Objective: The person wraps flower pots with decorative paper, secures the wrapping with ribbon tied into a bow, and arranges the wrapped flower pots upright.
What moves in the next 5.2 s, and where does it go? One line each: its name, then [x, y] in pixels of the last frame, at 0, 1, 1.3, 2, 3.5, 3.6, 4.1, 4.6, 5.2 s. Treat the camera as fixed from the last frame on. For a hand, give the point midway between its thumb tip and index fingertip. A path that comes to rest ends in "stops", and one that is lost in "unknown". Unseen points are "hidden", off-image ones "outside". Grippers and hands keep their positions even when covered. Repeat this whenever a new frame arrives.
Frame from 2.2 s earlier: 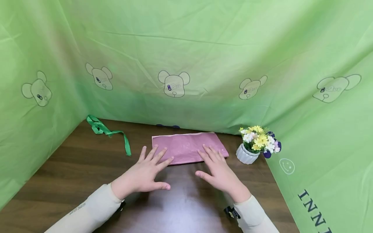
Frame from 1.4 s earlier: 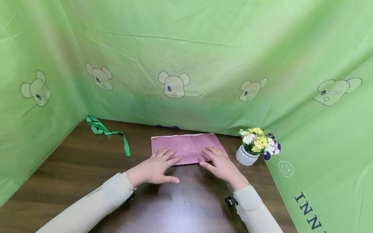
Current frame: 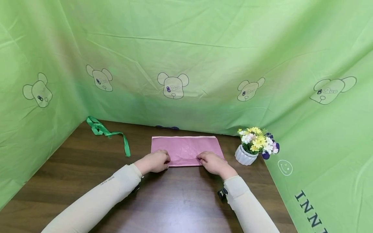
pink wrapping paper: [186, 151] [188, 156] [188, 159] [187, 164] [185, 173] [185, 175] [189, 180] [186, 184] [186, 183]
left hand: [172, 167] [166, 168] [167, 166] [165, 169] [166, 171] [169, 172] [176, 190] [175, 195] [177, 197]
right hand: [203, 160] [200, 171] [199, 176] [197, 185] [197, 174] [198, 176] [199, 183] [197, 189] [199, 183]

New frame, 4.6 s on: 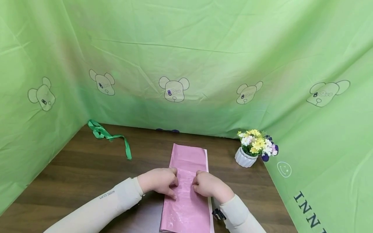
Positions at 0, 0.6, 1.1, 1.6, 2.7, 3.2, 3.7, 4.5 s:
left hand: [177, 196] [178, 198] [181, 198] [181, 196] [195, 179] [210, 178] stops
right hand: [198, 191] [200, 185] [208, 186] [214, 182] stops

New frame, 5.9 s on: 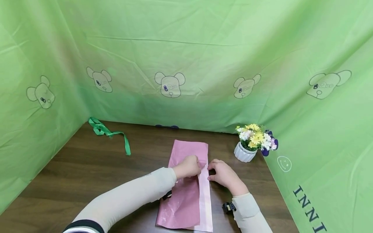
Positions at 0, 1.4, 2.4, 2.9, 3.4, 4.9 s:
pink wrapping paper: [186, 183] [172, 182] [166, 181] [169, 181] [173, 181] [173, 182]
left hand: [200, 171] [154, 149] [135, 156] [136, 161] [138, 164] [139, 169]

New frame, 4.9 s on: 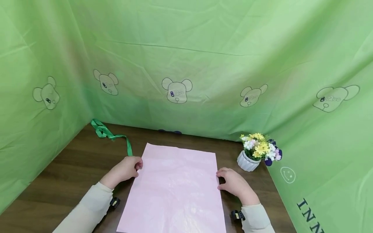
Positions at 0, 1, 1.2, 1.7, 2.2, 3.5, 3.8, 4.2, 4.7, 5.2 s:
white pot of flowers: [255, 152] [255, 152] [255, 152] [255, 152] [255, 152] [256, 152] [256, 152] [256, 152] [256, 151] [250, 144]
right hand: [222, 184] [222, 184] [222, 184] [223, 179] [244, 174] [256, 157] [255, 157] [255, 157] [255, 156] [249, 149]

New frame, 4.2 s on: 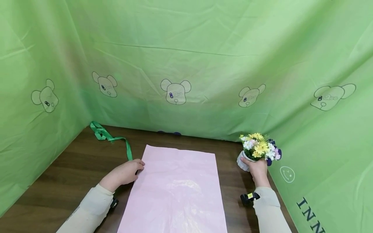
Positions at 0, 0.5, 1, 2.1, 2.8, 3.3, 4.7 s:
white pot of flowers: [255, 151] [256, 151] [250, 144] [207, 147] [192, 154] [189, 157] [187, 162]
right hand: [255, 157] [255, 156] [248, 149] [207, 154] [193, 162] [190, 165] [188, 169]

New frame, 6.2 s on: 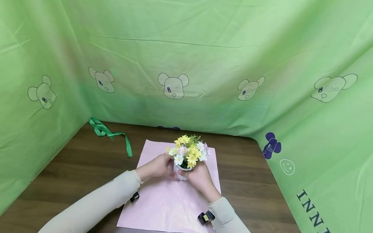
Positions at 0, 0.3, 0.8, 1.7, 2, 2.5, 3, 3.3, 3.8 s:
white pot of flowers: [187, 157] [189, 156] [199, 157] [206, 160] [211, 163] [214, 164] [215, 166] [216, 169] [217, 172]
left hand: [180, 169] [184, 171] [193, 168] [198, 171] [201, 172] [203, 169] [204, 170] [206, 171] [195, 172]
right hand: [187, 164] [190, 163] [196, 163] [209, 174] [203, 186] [201, 163] [208, 170] [210, 172] [212, 175]

